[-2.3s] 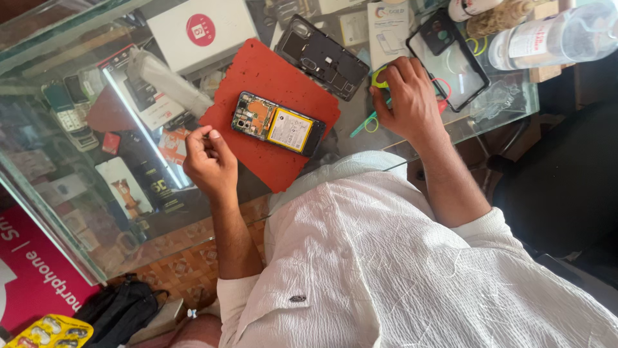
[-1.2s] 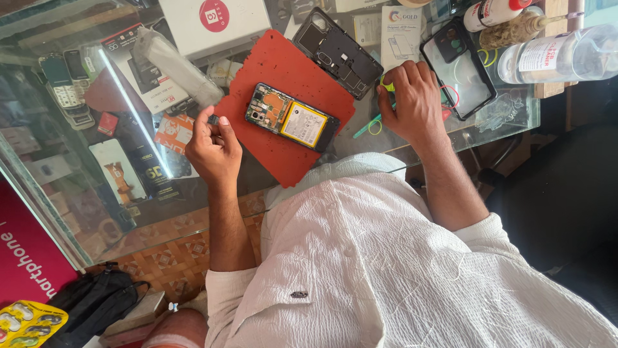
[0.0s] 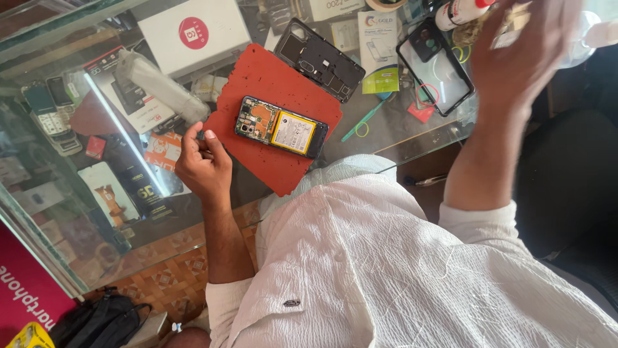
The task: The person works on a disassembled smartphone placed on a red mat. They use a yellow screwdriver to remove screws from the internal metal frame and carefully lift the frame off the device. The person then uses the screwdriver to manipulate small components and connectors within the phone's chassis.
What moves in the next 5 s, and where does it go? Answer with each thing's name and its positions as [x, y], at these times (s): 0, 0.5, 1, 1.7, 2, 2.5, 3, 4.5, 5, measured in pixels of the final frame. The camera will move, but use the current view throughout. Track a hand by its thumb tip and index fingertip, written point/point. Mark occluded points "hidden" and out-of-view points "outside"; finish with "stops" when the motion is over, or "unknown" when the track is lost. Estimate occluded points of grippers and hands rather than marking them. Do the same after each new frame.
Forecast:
left hand: [209, 132]/[201, 126] [211, 130]/[203, 124] [242, 137]/[213, 122] [257, 147]/[230, 129] [263, 150]/[249, 132] stops

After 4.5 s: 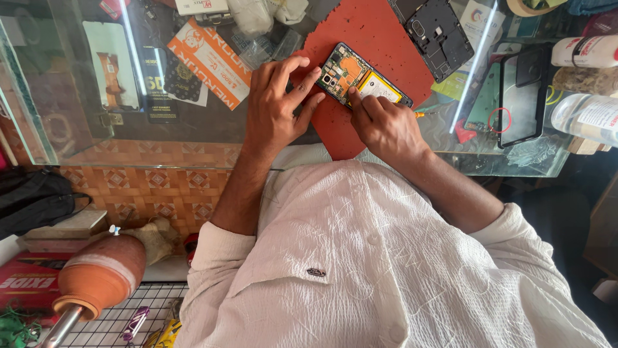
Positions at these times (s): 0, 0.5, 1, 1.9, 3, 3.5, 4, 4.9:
opened smartphone with yellow-edged battery: [363, 81] [363, 81] [363, 81] [363, 81] [367, 88] [373, 91] stops
left hand: [322, 96]/[318, 70] [322, 96]/[317, 71] [322, 95]/[317, 70] [322, 94]/[318, 70] [364, 113]/[361, 76] [366, 116]/[360, 79] [367, 119]/[357, 79] [369, 119]/[358, 79]
right hand: [358, 113]/[352, 89] [364, 111]/[354, 92] [364, 110]/[355, 91] [355, 110]/[354, 88] [380, 93]/[379, 70] [471, 67]/[479, 46] [426, 51]/[461, 17] [435, 48]/outside

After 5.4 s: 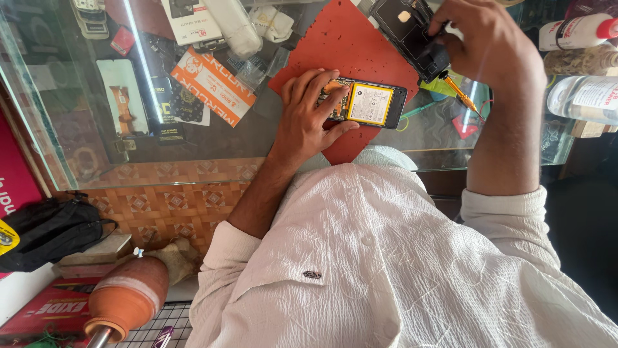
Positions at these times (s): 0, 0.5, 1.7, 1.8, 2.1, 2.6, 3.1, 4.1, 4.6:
opened smartphone with yellow-edged battery: [359, 102] [366, 103] [344, 105] stops
black phone back cover: [408, 34] [420, 33] [419, 37] [419, 37] [419, 37] [423, 24] [422, 25] [424, 25] [420, 29]
black inner frame plate with flap: [425, 41] [464, 42] [454, 45] [454, 44] [455, 47] [463, 50] [463, 64] [486, 41] [493, 34]
left hand: [358, 127]/[344, 90] [346, 125]/[342, 88] [302, 89]/[298, 63] [306, 88]/[304, 63] [388, 89]/[396, 58] [417, 90]/[425, 57] [418, 88]/[422, 56] [419, 90]/[424, 56] [413, 88]/[421, 53]
right hand: [446, 42]/[441, 29] [470, 46]/[476, 30] [451, 48]/[458, 49] [452, 46]/[459, 48] [458, 42]/[460, 52] [465, 46]/[465, 54] [467, 63]/[465, 65] [492, 38]/[492, 47] [482, 44]/[495, 33]

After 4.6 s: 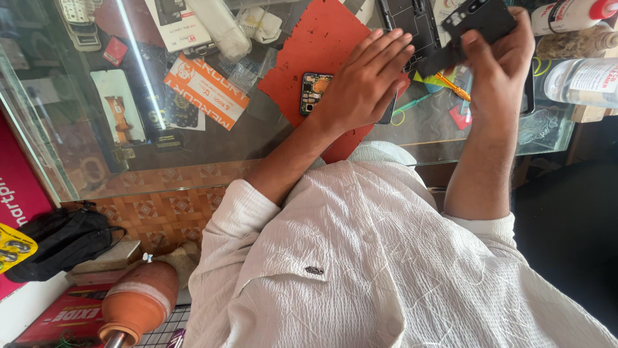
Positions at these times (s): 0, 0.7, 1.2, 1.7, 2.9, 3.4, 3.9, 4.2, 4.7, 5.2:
black phone back cover: [409, 21] [409, 21] [402, 25] [392, 28] [367, 35] [368, 37] [364, 38] [372, 31] [381, 26] [381, 29]
black inner frame plate with flap: [478, 21] [306, 95] [299, 100] [306, 97] [322, 97] [322, 98] [322, 100] [320, 100] [320, 100] [315, 100]
left hand: [402, 81]/[407, 45] [295, 109]/[285, 89] [288, 111]/[274, 87] [300, 117]/[288, 86] [319, 121]/[315, 87] [321, 117]/[323, 94] [320, 119]/[322, 97] [317, 121]/[314, 96] [314, 119]/[310, 96] [314, 120]/[304, 105]
right hand: [467, 31]/[480, 20] [387, 60]/[400, 40] [398, 65]/[436, 21] [400, 73]/[420, 23] [384, 78]/[403, 29] [383, 80]/[404, 30] [386, 76]/[396, 22] [400, 66]/[405, 13] [412, 58]/[416, 5] [336, 93]/[332, 80]

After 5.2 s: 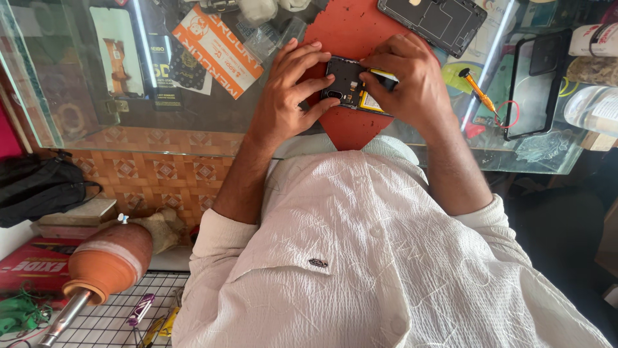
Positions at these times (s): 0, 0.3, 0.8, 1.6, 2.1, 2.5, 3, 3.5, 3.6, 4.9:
left hand: [338, 102]/[330, 84] [338, 105]/[327, 86] [341, 103]/[333, 63] [332, 105]/[330, 54] [332, 108]/[330, 56] [333, 106]/[330, 58] [322, 94]/[322, 54] [324, 89]/[324, 56] [324, 88]/[324, 53] [335, 104]/[331, 72]
right hand: [366, 78]/[366, 63] [353, 85]/[339, 69] [352, 92]/[352, 54] [352, 113]/[355, 65] [358, 112]/[355, 60] [351, 114]/[353, 67] [349, 117]/[345, 80] [345, 116]/[339, 80] [345, 117]/[338, 79] [352, 105]/[350, 61]

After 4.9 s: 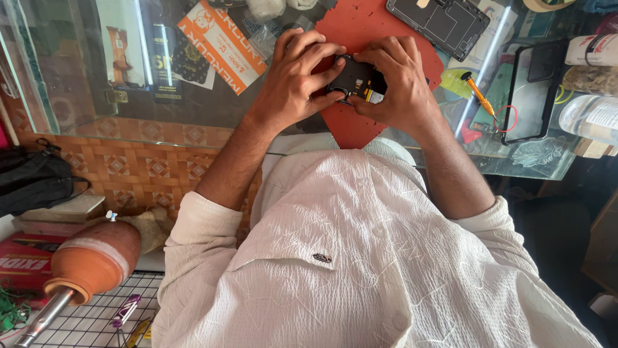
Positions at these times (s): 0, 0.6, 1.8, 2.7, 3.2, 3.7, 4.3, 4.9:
opened smartphone with yellow-edged battery: [370, 83] [373, 84] [375, 85] [371, 83] [365, 81] [368, 79] [378, 85] [390, 83]
black inner frame plate with flap: [351, 78] [353, 79] [351, 80] [352, 78] [350, 77] [353, 75] [354, 78] [364, 72]
yellow screwdriver: [481, 98] [481, 98] [481, 98] [481, 98] [481, 98] [481, 98] [481, 98] [473, 88]
left hand: [341, 99]/[338, 68] [346, 102]/[340, 66] [344, 103]/[343, 66] [334, 94]/[343, 67] [337, 95]/[346, 65] [337, 92]/[345, 68] [359, 105]/[361, 58] [390, 82]/[387, 51]
right hand: [357, 102]/[358, 57] [366, 97]/[359, 58] [369, 62]/[370, 51] [357, 99]/[367, 57] [345, 96]/[366, 58] [344, 99]/[367, 55] [374, 67]/[373, 53] [472, 98]/[479, 87]

